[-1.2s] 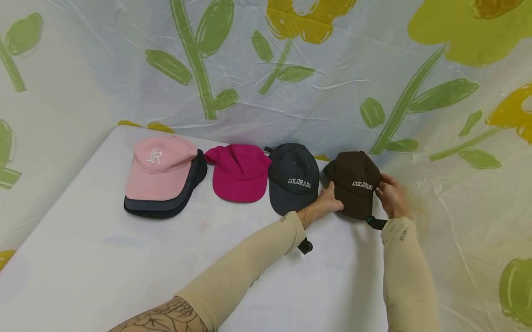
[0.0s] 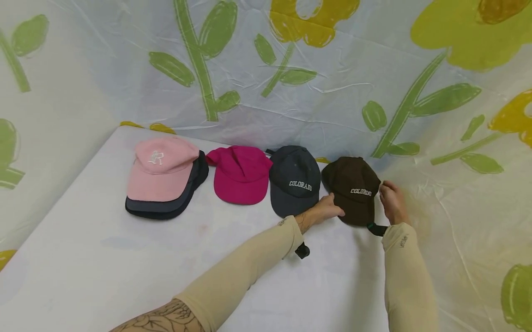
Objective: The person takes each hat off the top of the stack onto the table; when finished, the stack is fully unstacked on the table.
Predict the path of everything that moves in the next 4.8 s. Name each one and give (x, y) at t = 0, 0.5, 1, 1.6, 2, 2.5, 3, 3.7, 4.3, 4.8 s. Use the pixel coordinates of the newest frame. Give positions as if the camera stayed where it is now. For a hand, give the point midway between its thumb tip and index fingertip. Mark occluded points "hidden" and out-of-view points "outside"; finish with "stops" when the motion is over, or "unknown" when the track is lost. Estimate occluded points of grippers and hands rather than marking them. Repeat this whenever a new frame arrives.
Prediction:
left hand: (341, 203) (341, 196) (328, 184) (313, 177) (301, 170) (280, 163) (264, 161) (229, 162) (201, 164) (155, 165)
right hand: (386, 183) (386, 174) (367, 161) (346, 152) (328, 145) (303, 139) (285, 137) (257, 133) (239, 137) (225, 139)

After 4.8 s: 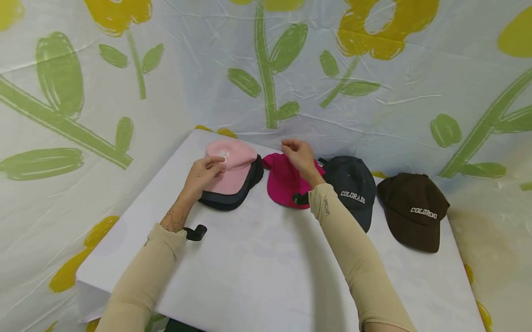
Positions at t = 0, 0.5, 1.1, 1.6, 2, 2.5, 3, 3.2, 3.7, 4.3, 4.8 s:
light pink cap with white letter: (229, 164) (229, 164) (229, 164) (227, 166) (226, 166) (225, 166) (225, 164) (226, 163) (228, 159) (244, 152) (266, 149)
left hand: (224, 163) (195, 168) (197, 179) (199, 177) (200, 177) (200, 175) (200, 172) (200, 171) (204, 168) (219, 162) (240, 160)
right hand: (283, 144) (271, 148) (259, 155) (257, 155) (255, 153) (253, 152) (252, 151) (253, 150) (256, 144) (272, 134) (296, 130)

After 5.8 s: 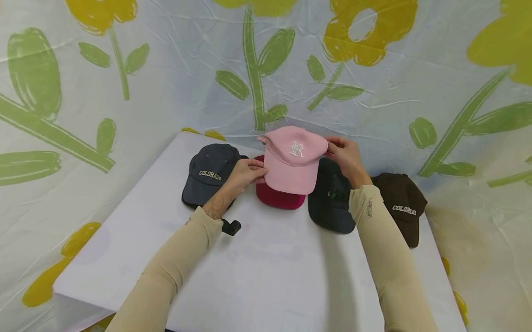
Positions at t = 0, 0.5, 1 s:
light pink cap with white letter: (293, 160) (315, 169) (334, 179)
left hand: (267, 169) (288, 179) (306, 189)
right hand: (325, 140) (347, 148) (368, 157)

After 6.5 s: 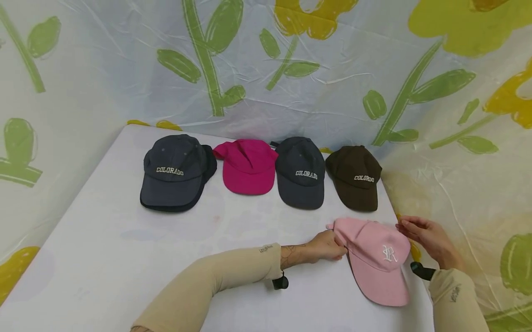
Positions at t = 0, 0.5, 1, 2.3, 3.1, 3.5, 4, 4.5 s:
left hand: (346, 255) (335, 231) (315, 209) (260, 179) (217, 174) (198, 172) (173, 169) (153, 179)
right hand: (403, 222) (393, 205) (368, 184) (306, 157) (261, 150) (242, 150) (223, 157) (210, 160)

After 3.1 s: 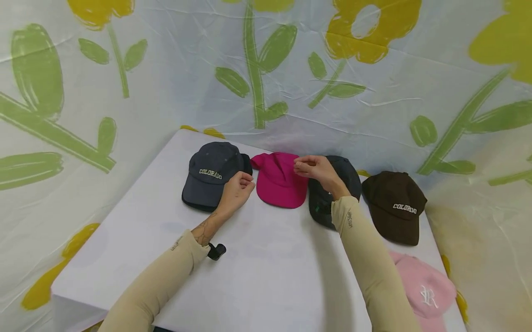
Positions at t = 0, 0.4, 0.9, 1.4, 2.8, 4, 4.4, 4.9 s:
blue-gray COLORADO cap: (212, 174) (212, 174) (212, 174) (216, 175) (213, 176) (215, 171) (220, 168) (238, 166)
left hand: (254, 181) (237, 178) (215, 173) (197, 179) (193, 182) (193, 175) (198, 173) (214, 173)
right hand: (298, 163) (280, 162) (261, 166) (248, 168) (239, 167) (241, 158) (248, 153) (267, 149)

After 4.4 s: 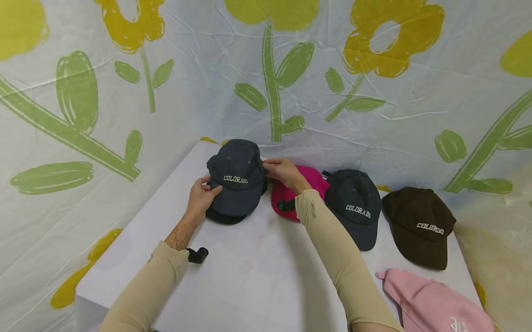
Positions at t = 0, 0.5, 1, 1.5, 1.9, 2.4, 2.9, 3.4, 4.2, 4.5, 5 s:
blue-gray COLORADO cap: (237, 178) (254, 177) (271, 181) (287, 188) (297, 197) (306, 210) (317, 223) (334, 242) (349, 268) (352, 278) (355, 293)
left hand: (215, 183) (230, 183) (247, 188) (261, 196) (271, 206) (280, 219) (291, 232) (305, 247) (319, 270) (323, 279) (325, 293)
right hand: (264, 164) (283, 161) (301, 164) (319, 173) (330, 181) (340, 195) (355, 211) (373, 231) (390, 258) (396, 267) (399, 278)

